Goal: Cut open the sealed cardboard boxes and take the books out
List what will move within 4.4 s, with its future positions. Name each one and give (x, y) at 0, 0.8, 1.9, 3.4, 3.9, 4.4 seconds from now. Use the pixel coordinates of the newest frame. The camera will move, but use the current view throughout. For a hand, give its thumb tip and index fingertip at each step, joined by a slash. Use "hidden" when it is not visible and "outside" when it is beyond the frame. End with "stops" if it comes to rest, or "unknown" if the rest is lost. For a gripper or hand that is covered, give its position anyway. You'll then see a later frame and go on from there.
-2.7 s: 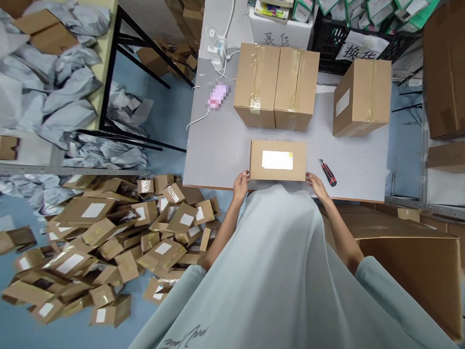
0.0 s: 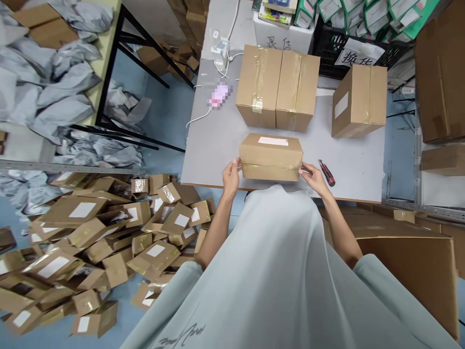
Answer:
small taped cardboard box: (270, 157) (272, 152) (291, 147) (269, 152) (274, 151) (274, 151)
large cardboard box with shiny tape: (259, 85) (259, 85) (259, 85) (259, 85) (261, 80) (269, 85)
large cardboard box with yellowish tape: (297, 90) (297, 90) (297, 90) (297, 90) (299, 86) (325, 91)
left hand: (233, 158)/(241, 158) (253, 155)/(254, 149) (274, 163)/(269, 149) (233, 148)/(235, 152) (251, 99)/(247, 100) unknown
right hand: (299, 172)/(297, 163) (300, 163)/(304, 157) (324, 155)/(313, 151) (297, 161)/(295, 163) (303, 108)/(307, 111) (320, 150)/(325, 148)

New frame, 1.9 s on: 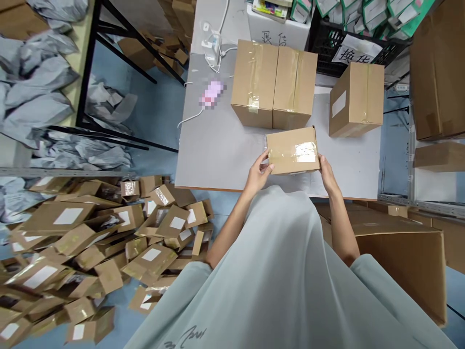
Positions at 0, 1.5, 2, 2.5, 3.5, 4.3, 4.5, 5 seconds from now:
small taped cardboard box: (292, 151) (268, 156) (274, 155) (274, 155) (284, 160) (273, 163) (275, 163) (278, 161)
red and black utility knife: (325, 173) (325, 173) (325, 173) (323, 165) (309, 153) (270, 163) (270, 162) (304, 159)
large cardboard box with shiny tape: (254, 82) (254, 82) (258, 78) (267, 85) (286, 100) stops
large cardboard box with yellowish tape: (294, 86) (294, 86) (298, 85) (325, 95) stops
left hand: (273, 165)/(268, 150) (230, 150)/(232, 153) (247, 98)/(243, 100) unknown
right hand: (323, 156)/(311, 152) (295, 162)/(293, 164) (301, 108)/(305, 110) (318, 150)/(323, 148) (306, 159)/(306, 149) (276, 164)/(267, 160) (277, 162)/(268, 160) (313, 160)/(299, 158)

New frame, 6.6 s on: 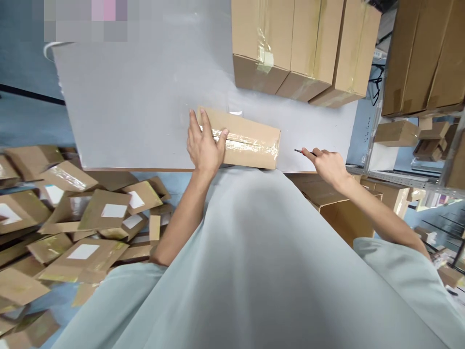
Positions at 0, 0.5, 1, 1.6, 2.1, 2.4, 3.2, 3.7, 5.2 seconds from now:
small taped cardboard box: (240, 141) (240, 138) (240, 138) (242, 138) (241, 139) (239, 140) (277, 134) (263, 145) (263, 146)
red and black utility knife: (306, 153) (282, 148) (277, 149) (287, 155) (290, 155) (302, 151) (313, 129) (294, 135) (251, 171)
left hand: (230, 131)/(204, 108) (250, 147)/(247, 114) (252, 145)/(258, 122) (255, 146)/(258, 121) (252, 146)/(259, 121) (249, 144)/(256, 119) (251, 143)/(239, 115) (239, 138)/(238, 124) (242, 145)/(246, 135)
right hand: (316, 159)/(302, 149) (288, 154)/(279, 142) (288, 154)/(272, 143) (291, 163)/(280, 149) (296, 162)/(284, 149) (308, 161)/(301, 145) (306, 128)/(307, 130) (289, 143)/(289, 129) (257, 184)/(257, 166)

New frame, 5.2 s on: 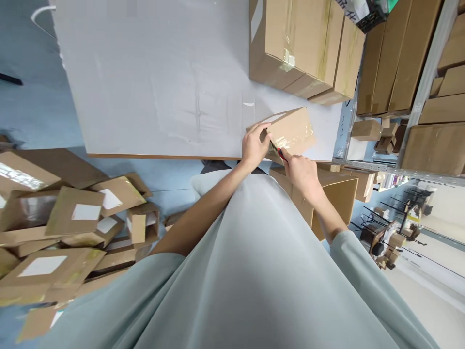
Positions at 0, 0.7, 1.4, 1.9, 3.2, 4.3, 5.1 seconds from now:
small taped cardboard box: (286, 134) (289, 132) (297, 129) (290, 128) (288, 128) (290, 130) (293, 131)
red and black utility knife: (280, 153) (286, 155) (323, 136) (313, 133) (309, 132) (315, 137) (316, 140)
left hand: (269, 133)/(272, 124) (275, 128)/(271, 121) (308, 124)/(303, 118) (308, 133)/(308, 128) (304, 134)/(304, 128) (304, 136)/(305, 127) (306, 139)/(307, 131)
right hand: (288, 162)/(283, 149) (293, 164)/(287, 152) (324, 142)/(323, 129) (316, 141)/(313, 129) (311, 147)/(311, 130) (319, 149)/(317, 132) (320, 153)/(317, 135)

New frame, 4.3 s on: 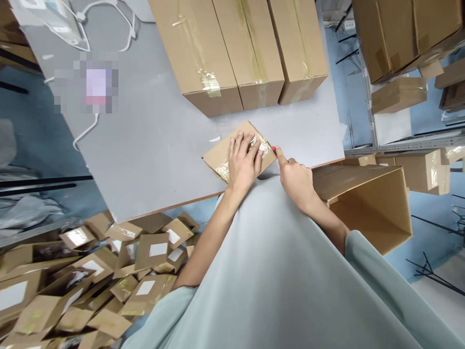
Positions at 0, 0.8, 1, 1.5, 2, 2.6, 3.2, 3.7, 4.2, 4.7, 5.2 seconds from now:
small taped cardboard box: (238, 153) (242, 154) (240, 153) (232, 159) (219, 169) (250, 152) (249, 151) (250, 152) (251, 154) (223, 164) (223, 163)
red and black utility knife: (274, 149) (276, 152) (274, 149) (297, 139) (263, 149) (282, 129) (233, 158) (230, 161) (275, 147) (250, 159) (280, 154)
left hand: (261, 152)/(262, 140) (264, 156)/(266, 144) (263, 155)/(265, 143) (250, 161)/(252, 149) (215, 184)/(208, 167) (229, 168)/(221, 158) (229, 169)/(222, 155) (227, 169)/(222, 156) (223, 168)/(218, 156) (203, 161)/(185, 156) (200, 161)/(183, 155)
right hand: (284, 163)/(276, 141) (286, 167)/(277, 145) (285, 166)/(276, 145) (290, 145)/(290, 144) (259, 149)/(264, 154) (279, 137)/(281, 138) (235, 159)/(235, 154) (240, 155)/(236, 156) (283, 144)/(275, 145) (261, 157)/(255, 157) (284, 155)/(280, 154)

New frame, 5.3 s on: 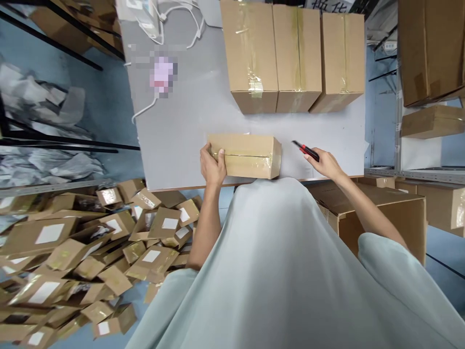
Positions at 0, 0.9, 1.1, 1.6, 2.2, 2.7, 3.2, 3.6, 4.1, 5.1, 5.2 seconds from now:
small taped cardboard box: (244, 156) (288, 148) stops
red and black utility knife: (307, 151) (303, 138) (303, 134) (279, 161) (267, 161) (268, 165) (276, 177) (277, 169) (274, 171) (274, 177) (275, 176)
left hand: (223, 150)/(211, 143) (256, 144)/(256, 139) (262, 142)/(259, 134) (263, 142)/(261, 135) stops
right hand: (304, 156)/(304, 156) (308, 145)/(305, 132) (311, 143)/(309, 130) (281, 167)/(278, 153) (268, 169)/(272, 155) (273, 177)/(276, 163) (284, 189)/(283, 187) (283, 179)/(280, 162) (278, 181)/(280, 166) (277, 190)/(279, 177) (277, 183)/(280, 169)

